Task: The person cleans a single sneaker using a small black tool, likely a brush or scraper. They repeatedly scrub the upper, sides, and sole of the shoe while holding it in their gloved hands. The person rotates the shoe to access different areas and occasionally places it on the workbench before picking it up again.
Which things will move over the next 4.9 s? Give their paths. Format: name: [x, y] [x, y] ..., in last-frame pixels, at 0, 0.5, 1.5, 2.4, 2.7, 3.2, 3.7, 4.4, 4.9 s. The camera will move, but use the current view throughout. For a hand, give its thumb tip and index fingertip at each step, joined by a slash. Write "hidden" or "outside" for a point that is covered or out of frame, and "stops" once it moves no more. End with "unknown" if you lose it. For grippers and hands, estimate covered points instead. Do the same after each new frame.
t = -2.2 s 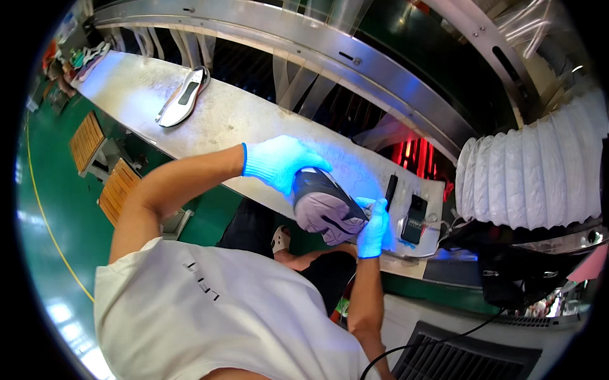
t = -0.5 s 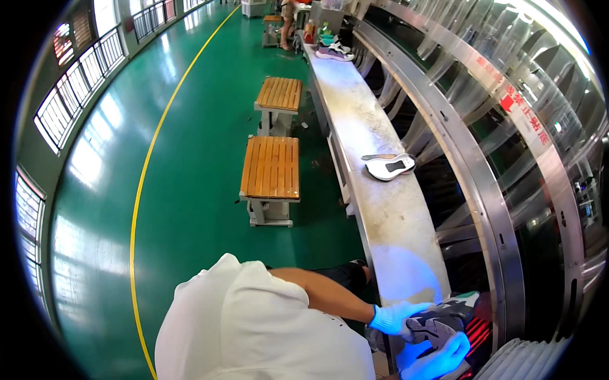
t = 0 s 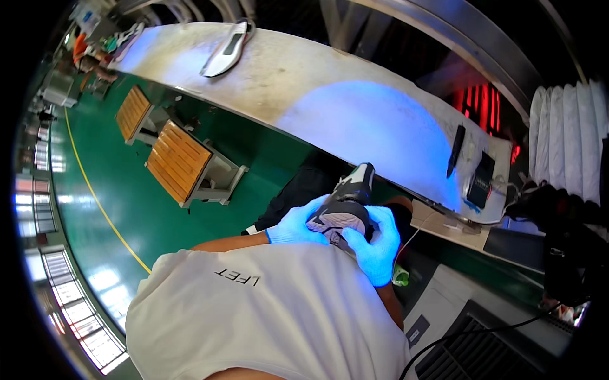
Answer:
grey and black sneaker on teal last: [344, 204] [348, 200] [345, 197] [392, 175] [384, 183] [390, 187] [329, 141] [345, 133] [331, 123]
black knife-like scraper tool: [456, 150] [456, 150] [456, 150] [456, 150] [456, 150] [456, 150] [458, 147] [424, 133] [370, 124]
left hand: [331, 234]/[332, 198] [329, 232]/[327, 209] [332, 230]/[325, 198] [372, 229]/[400, 152] [368, 232]/[393, 157] [371, 239]/[391, 176] [298, 187]/[304, 110] [314, 182]/[331, 102] [321, 175]/[336, 98]
right hand: [348, 233]/[363, 212] [336, 245]/[357, 218] [334, 231]/[355, 208] [358, 241]/[423, 156] [367, 237]/[415, 162] [362, 232]/[408, 175] [441, 146]/[468, 141] [419, 125]/[423, 125] [400, 74]/[391, 96]

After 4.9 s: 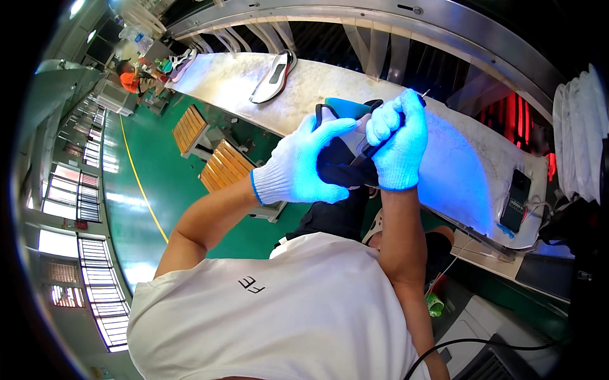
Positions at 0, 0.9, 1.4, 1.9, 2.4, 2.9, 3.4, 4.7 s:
grey and black sneaker on teal last: [347, 142] [356, 142] [364, 136] [362, 128] [390, 149] [410, 155] [411, 156] [396, 155]
black knife-like scraper tool: [379, 141] [422, 127] [446, 163] [460, 189] [452, 142] [454, 158] [444, 151] [492, 183]
left hand: [341, 191]/[350, 120] [334, 177]/[334, 123] [360, 165]/[351, 107] [407, 171]/[424, 138] [345, 145]/[355, 119] [386, 176]/[422, 117] [390, 181]/[417, 141] [383, 190]/[396, 161]
right hand: [405, 91]/[398, 113] [398, 132]/[414, 120] [372, 170]/[396, 152] [462, 165]/[459, 165] [429, 145]/[436, 147] [432, 143]/[438, 149] [469, 124]/[457, 132] [394, 194]/[435, 168]

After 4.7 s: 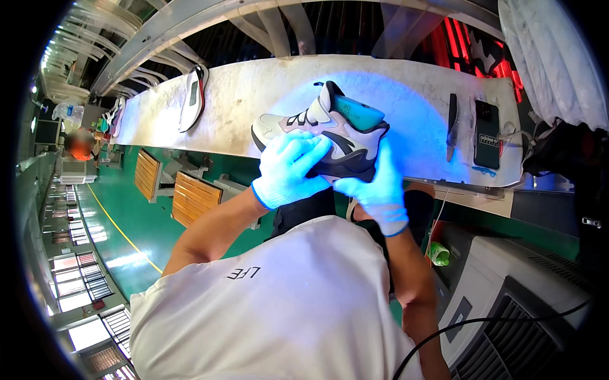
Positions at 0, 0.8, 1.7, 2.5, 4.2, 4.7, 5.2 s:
grey and black sneaker on teal last: [328, 135] [332, 144] [331, 145] [330, 152] [338, 132] [333, 142] [336, 142]
black knife-like scraper tool: [452, 125] [452, 125] [452, 125] [452, 125] [452, 125] [424, 106] [414, 164]
left hand: [328, 176]/[328, 143] [319, 176]/[308, 114] [316, 176]/[307, 115] [323, 185]/[303, 119] [329, 163]/[308, 104] [327, 175]/[304, 112] [327, 175]/[302, 114]
right hand: [340, 178]/[380, 131] [328, 180]/[360, 143] [329, 183]/[360, 146] [338, 195]/[358, 162] [414, 115]/[425, 100] [417, 109]/[434, 103] [425, 121]/[418, 120]

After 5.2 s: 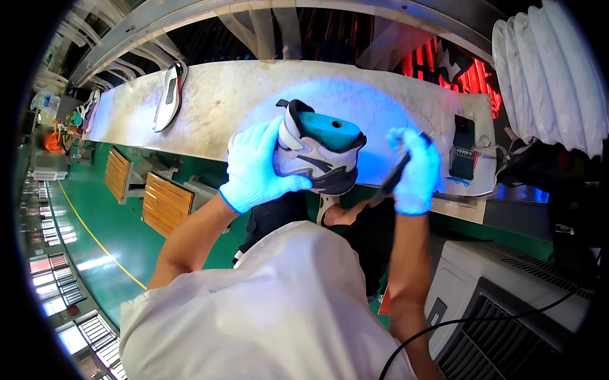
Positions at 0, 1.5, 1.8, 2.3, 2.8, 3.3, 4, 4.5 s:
grey and black sneaker on teal last: [317, 149] [312, 154] [315, 154] [316, 148] [315, 134] [318, 131] [313, 137] [287, 149]
black knife-like scraper tool: [396, 175] [360, 171] [360, 175] [354, 177] [387, 150] [366, 142] [394, 133] [394, 133]
left hand: [306, 182]/[284, 119] [310, 185]/[283, 127] [305, 183]/[286, 124] [303, 180]/[284, 123] [307, 164]/[288, 100] [310, 158]/[290, 101] [297, 168]/[279, 113] [264, 171]/[286, 129]
right hand: [405, 132]/[397, 130] [351, 135]/[348, 145] [368, 145]/[360, 151] [371, 138]/[368, 141] [427, 110]/[407, 122] [399, 102]/[387, 125] [345, 158]/[342, 131] [302, 195]/[333, 143]

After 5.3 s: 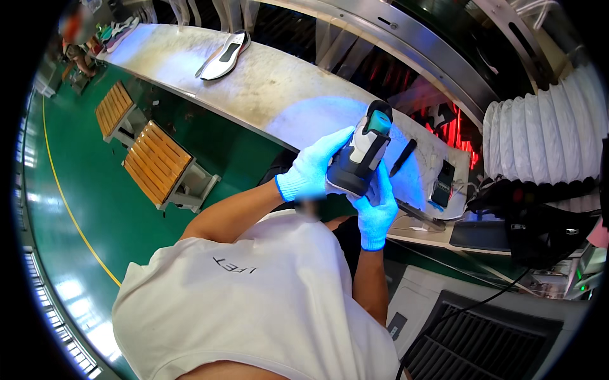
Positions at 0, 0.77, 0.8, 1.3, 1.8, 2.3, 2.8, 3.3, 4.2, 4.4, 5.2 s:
grey and black sneaker on teal last: [362, 152] [351, 143] [353, 142] [364, 146] [376, 150] [325, 126] [328, 135] [402, 174] [345, 124] stops
black knife-like scraper tool: [402, 158] [402, 158] [402, 158] [402, 158] [402, 158] [402, 158] [402, 158] [391, 163] [371, 172] [372, 169] [401, 158]
left hand: [359, 175]/[361, 132] [344, 144]/[353, 123] [349, 155]/[353, 122] [362, 181]/[360, 124] [366, 183]/[361, 126] [324, 165]/[309, 98] [340, 181]/[326, 109] [352, 179]/[378, 133] [320, 136]/[328, 102] [319, 135]/[326, 102] [309, 141]/[328, 108]
right hand: [347, 190]/[378, 162] [339, 184]/[379, 154] [341, 184]/[380, 154] [352, 186]/[393, 159] [359, 189]/[398, 160] [327, 178]/[365, 134] [320, 169]/[358, 117] [402, 194]/[415, 176] [367, 169]/[370, 170] [367, 169]/[369, 170] [392, 155]/[410, 149]

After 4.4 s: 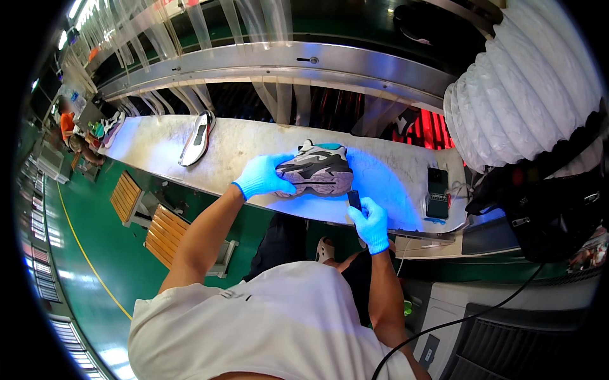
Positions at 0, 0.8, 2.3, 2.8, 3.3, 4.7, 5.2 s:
grey and black sneaker on teal last: [316, 169] [315, 174] outside hidden hidden hidden hidden
black knife-like scraper tool: [356, 207] [386, 184] stops
grey soleless sneaker upper on teal last: hidden hidden hidden hidden [363, 134] [284, 190] [289, 175]
black shoe sole with lilac tread: hidden [403, 15] [403, 15] [396, 22] [405, 22] [327, 188] [325, 188]
left hand: [292, 191]/[293, 157] [283, 200]/[293, 163] [372, 168]/[379, 155] [421, 134]/[416, 132] [345, 115]/[352, 115] [286, 232]/[295, 222] [288, 207]/[296, 194]
right hand: [350, 208]/[354, 209] [378, 183]/[396, 170] [399, 94]/[410, 78] [410, 41]/[415, 36] [416, 40]/[418, 38] [334, 245]/[352, 223] [343, 229]/[350, 218]

